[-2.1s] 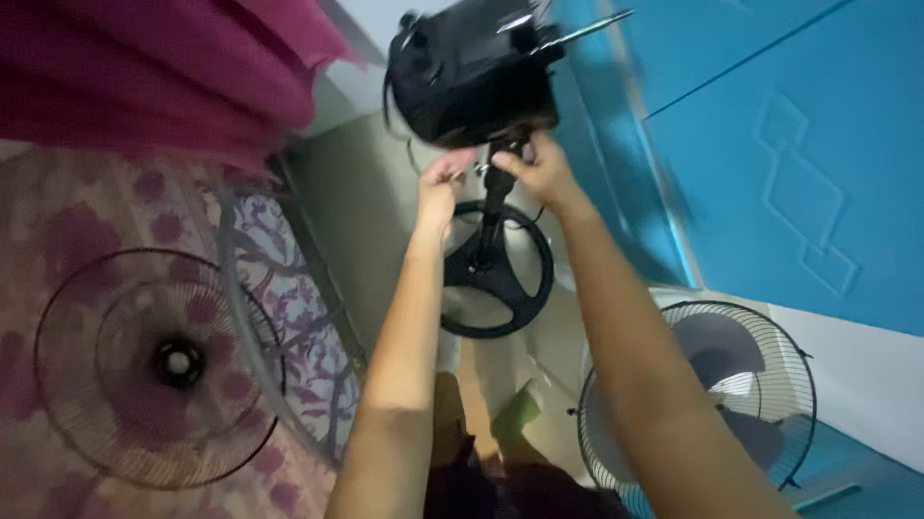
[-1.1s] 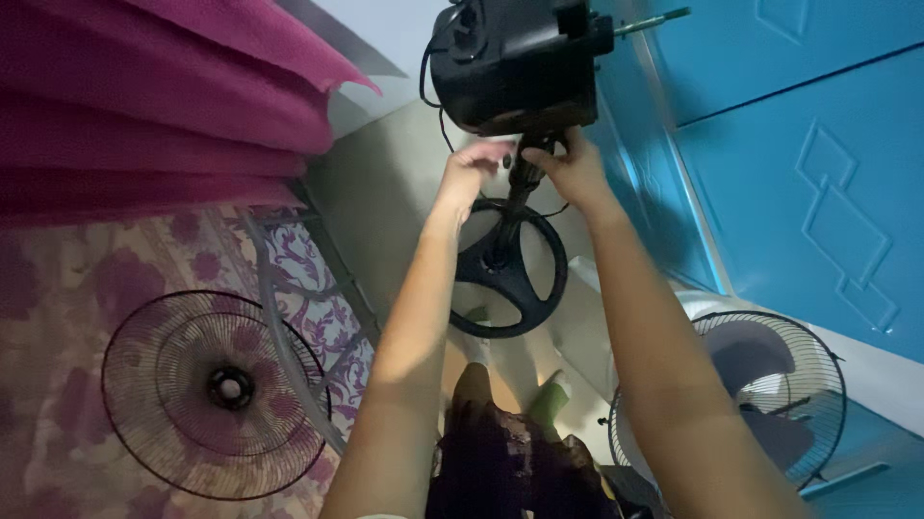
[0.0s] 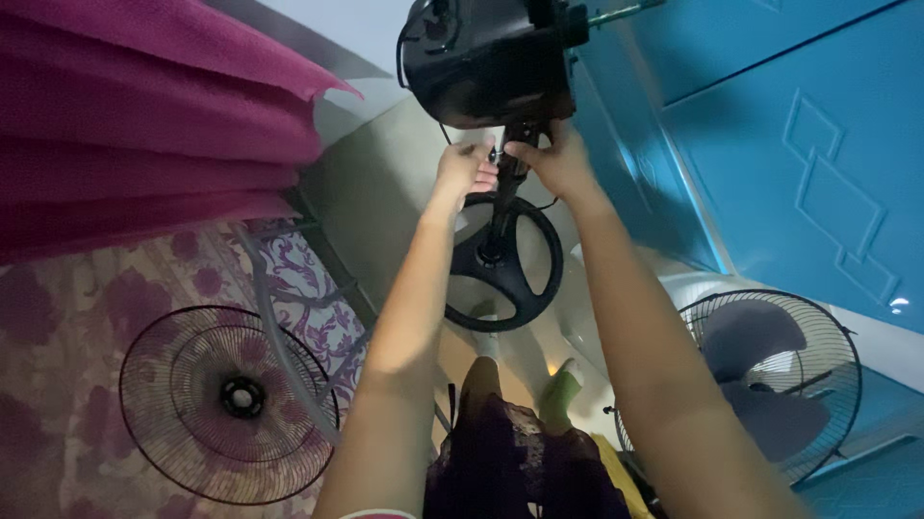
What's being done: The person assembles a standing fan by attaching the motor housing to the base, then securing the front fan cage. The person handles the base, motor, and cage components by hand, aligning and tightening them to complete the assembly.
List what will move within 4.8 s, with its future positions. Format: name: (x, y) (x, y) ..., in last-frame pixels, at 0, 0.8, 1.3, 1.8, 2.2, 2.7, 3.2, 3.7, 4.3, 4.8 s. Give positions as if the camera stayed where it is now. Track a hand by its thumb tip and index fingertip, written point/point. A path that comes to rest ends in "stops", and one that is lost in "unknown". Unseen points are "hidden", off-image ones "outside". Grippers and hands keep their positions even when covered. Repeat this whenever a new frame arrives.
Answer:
black fan stand with motor housing: (488, 69) (480, 74) (473, 82) (476, 83) (470, 87) (452, 93) (464, 74) (463, 68) (462, 78) (455, 77)
left hand: (488, 146)/(491, 156) (490, 159)/(484, 160) (485, 151)/(479, 173) (466, 144)/(475, 186) (480, 149)/(474, 177) (466, 154)/(465, 166) (469, 137)/(466, 154) (472, 137)/(473, 150) (471, 149)/(474, 168) (466, 140)/(466, 149)
right hand: (510, 148)/(528, 121) (507, 153)/(525, 120) (498, 158)/(520, 120) (499, 157)/(517, 121) (493, 161)/(509, 129) (483, 167)/(501, 129) (487, 161)/(502, 135) (487, 156)/(514, 122) (483, 161)/(507, 130) (478, 166)/(500, 134)

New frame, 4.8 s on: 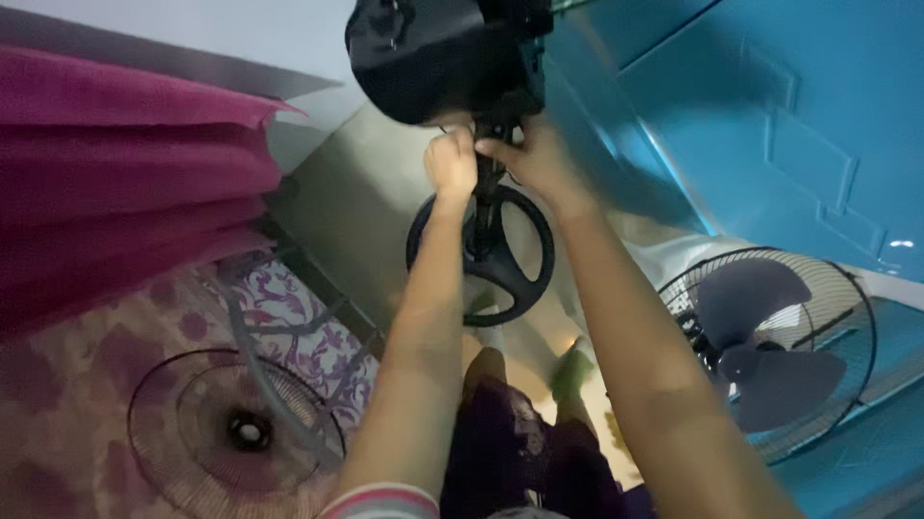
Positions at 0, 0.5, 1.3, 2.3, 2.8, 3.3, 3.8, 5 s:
black fan stand with motor housing: (448, 66) (444, 74) (454, 81) (457, 139) (438, 216) (396, 238) (406, 242) (407, 243)
left hand: (463, 130)/(465, 140) (465, 135)/(475, 152) (463, 145)/(462, 154) (453, 196)/(458, 196) (377, 226)/(407, 205) (337, 248)/(370, 224) (351, 233)/(388, 222) (352, 268)/(397, 241)
right hand: (473, 150)/(494, 118) (474, 152)/(497, 121) (477, 165)/(497, 131) (477, 214)/(494, 180) (470, 280)/(478, 252) (480, 223)/(459, 222) (434, 217)/(435, 230) (436, 231)/(434, 223)

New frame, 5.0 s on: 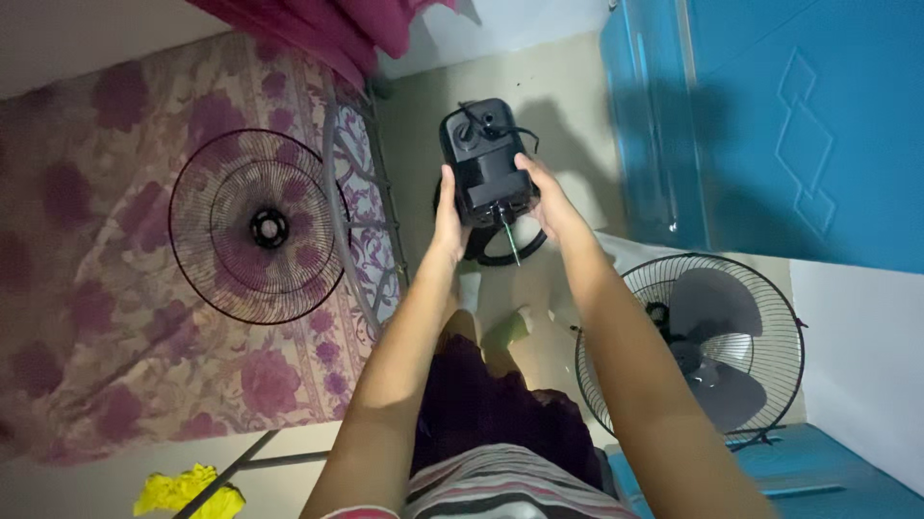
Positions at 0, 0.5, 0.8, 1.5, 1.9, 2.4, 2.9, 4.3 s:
black fan stand with motor housing: (485, 164) (499, 152) (512, 155) (515, 160) (542, 174) (530, 163) stops
left hand: (441, 164)/(478, 159) (458, 150)/(489, 152) (469, 152)/(499, 153) (478, 152)/(502, 149) (514, 158)/(500, 156) (492, 264)/(497, 247) (515, 362)/(524, 347) (355, 368)/(333, 390)
right hand: (525, 158)/(514, 156) (534, 144)/(516, 159) (553, 153)/(531, 163) (551, 152)/(532, 155) (584, 158)/(556, 153) (631, 250)/(610, 237) (635, 452)/(621, 427) (471, 426)/(459, 394)

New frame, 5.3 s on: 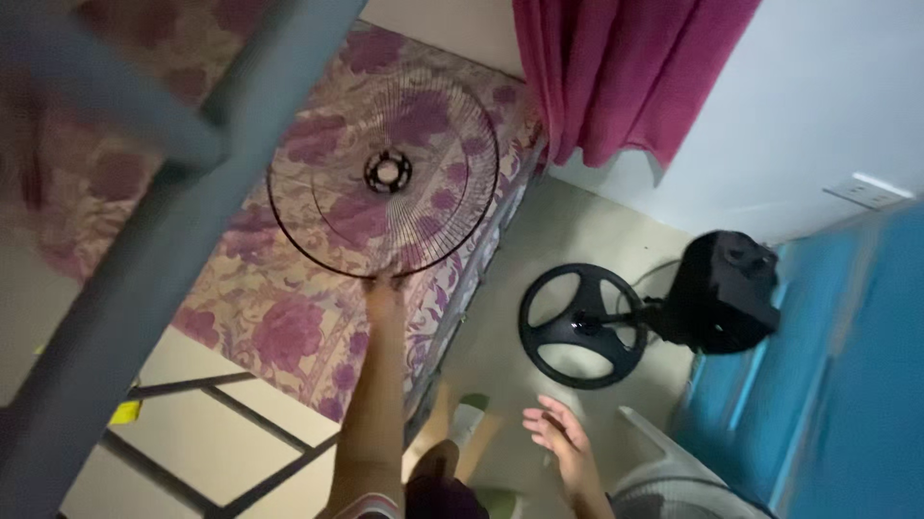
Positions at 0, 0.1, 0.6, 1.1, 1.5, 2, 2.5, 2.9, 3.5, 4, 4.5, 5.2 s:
black wire rear fan cage: (387, 172) (397, 152) (588, 213) (774, 452) outside outside outside outside outside outside (810, 503) (736, 434)
left hand: (387, 267)/(371, 257) (390, 268)/(380, 263) (464, 325)/(464, 296) (600, 435)/(605, 412) (678, 464)/(687, 438) (754, 431)/(760, 386) (661, 378)/(653, 397) (750, 373)/(757, 377) (775, 435)/(771, 428) (758, 474)/(756, 465) (709, 437)/(710, 417) (612, 408)/(625, 385)
right hand: (546, 423)/(541, 401) (559, 429)/(552, 407) (736, 500)/(720, 460) outside outside outside outside outside outside outside outside outside

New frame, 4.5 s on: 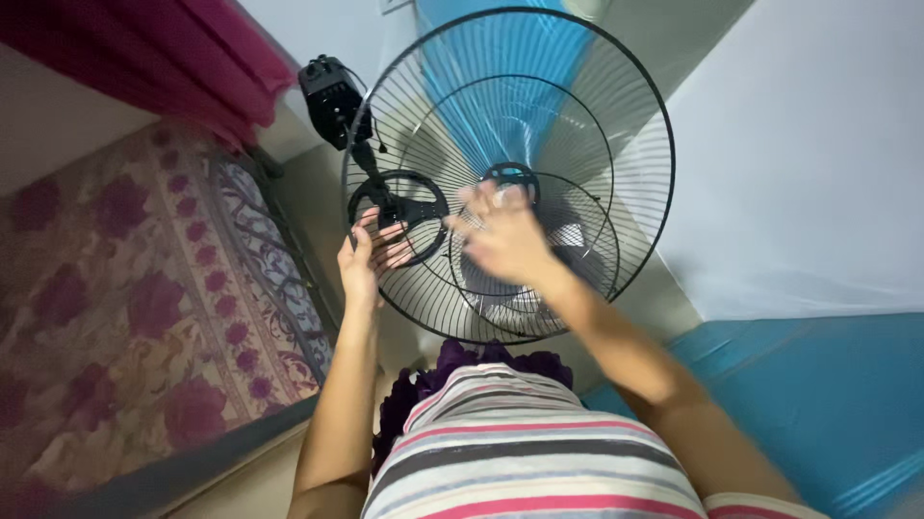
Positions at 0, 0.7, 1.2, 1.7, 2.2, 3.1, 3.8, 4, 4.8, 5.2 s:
black wire rear fan cage: (508, 189) (436, 204) (402, 236) (402, 218) (404, 202) (392, 173) stops
left hand: (355, 226)/(374, 213) (294, 273)/(312, 252) (283, 284)/(288, 261) (268, 231)/(256, 209) (305, 274)/(290, 264) (286, 241)/(275, 238) (284, 241)/(276, 241) (285, 244)/(277, 241) (298, 256)/(289, 256) (301, 256)/(287, 246)
right hand: (476, 243)/(466, 213) (506, 166)/(508, 132) (502, 183)/(518, 126) (517, 143)/(509, 148) (512, 144)/(504, 145) (507, 140)/(510, 148) (505, 139)/(502, 143) (504, 140)/(502, 146) (508, 130)/(507, 137) (507, 131)/(512, 134)

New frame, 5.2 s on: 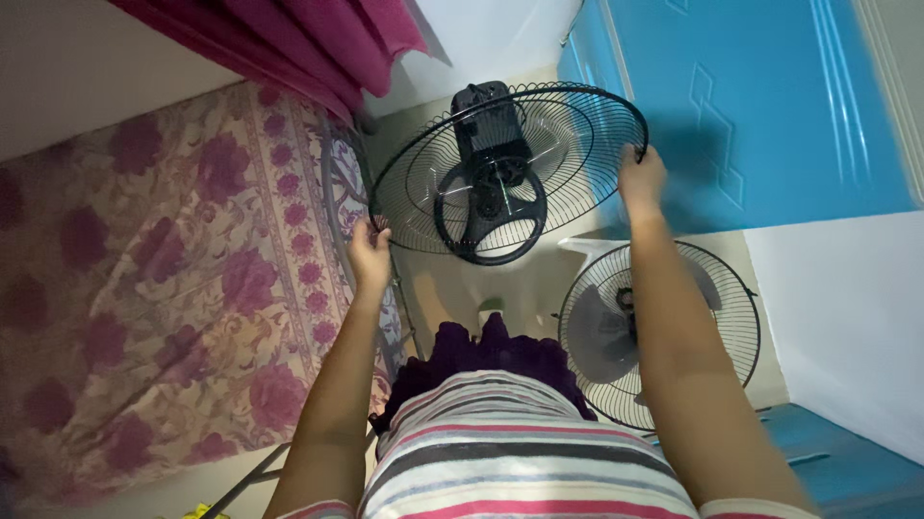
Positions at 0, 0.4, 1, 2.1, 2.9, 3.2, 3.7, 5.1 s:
black wire rear fan cage: (500, 172) (495, 165) (510, 177) (513, 183) (509, 178) (509, 181) (503, 184) (410, 185)
left hand: (387, 231)/(377, 219) (382, 228)/(355, 208) (514, 67)/(505, 76) (490, 161)/(490, 161) (486, 150)/(488, 157) (493, 146)/(499, 151) (482, 242)/(494, 226) (523, 332)/(530, 330)
right hand: (628, 146)/(631, 150) (609, 160)/(648, 155) (500, 198)/(527, 193) (490, 199)/(511, 208) (500, 186)/(506, 188) (495, 185)/(502, 203) (494, 178)/(513, 191) (606, 381)/(600, 379)

